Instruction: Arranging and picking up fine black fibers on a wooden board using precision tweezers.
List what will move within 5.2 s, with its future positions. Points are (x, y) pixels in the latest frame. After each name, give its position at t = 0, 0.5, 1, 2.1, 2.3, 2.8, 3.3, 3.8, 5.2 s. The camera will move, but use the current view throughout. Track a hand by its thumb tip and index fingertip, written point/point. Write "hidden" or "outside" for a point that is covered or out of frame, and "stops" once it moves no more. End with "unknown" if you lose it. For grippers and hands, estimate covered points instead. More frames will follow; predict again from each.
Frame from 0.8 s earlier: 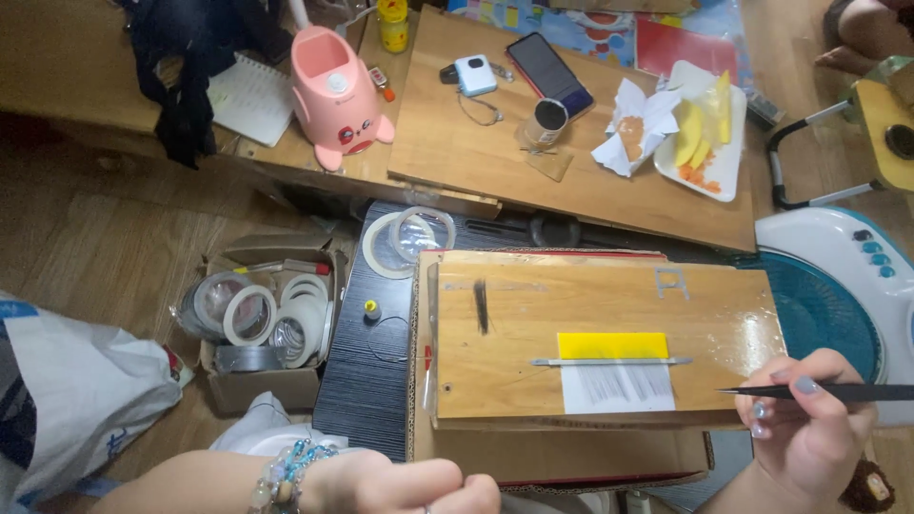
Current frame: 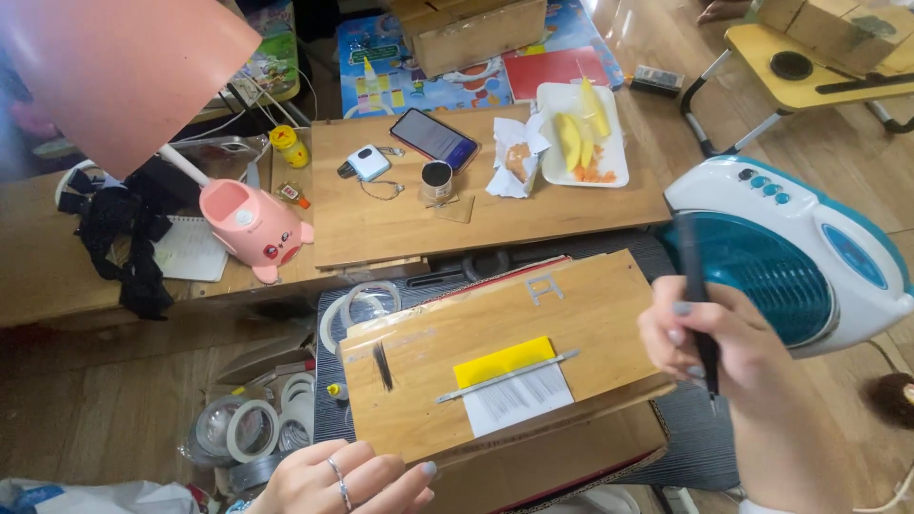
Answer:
black precision tweezers: (697, 307) (702, 403) (676, 405) (678, 417) (678, 417) (678, 417) (678, 417) hidden hidden
left hand: (431, 490)/(413, 476) (443, 483)/(431, 466) (430, 496)/(427, 487) (426, 467)/(402, 484) (424, 470)/(426, 463) (425, 484)/(417, 466) (424, 472)/(379, 503) (433, 487)/(426, 481) (428, 469)/(440, 466)
right hand: (678, 309)/(689, 340) (699, 414)/(706, 422) (665, 407)/(668, 400) (686, 370)/(689, 364) (735, 318)/(737, 314) (773, 368)/(787, 354) (753, 374)/(775, 363) (645, 387)/(649, 380) (622, 386)/(619, 376)

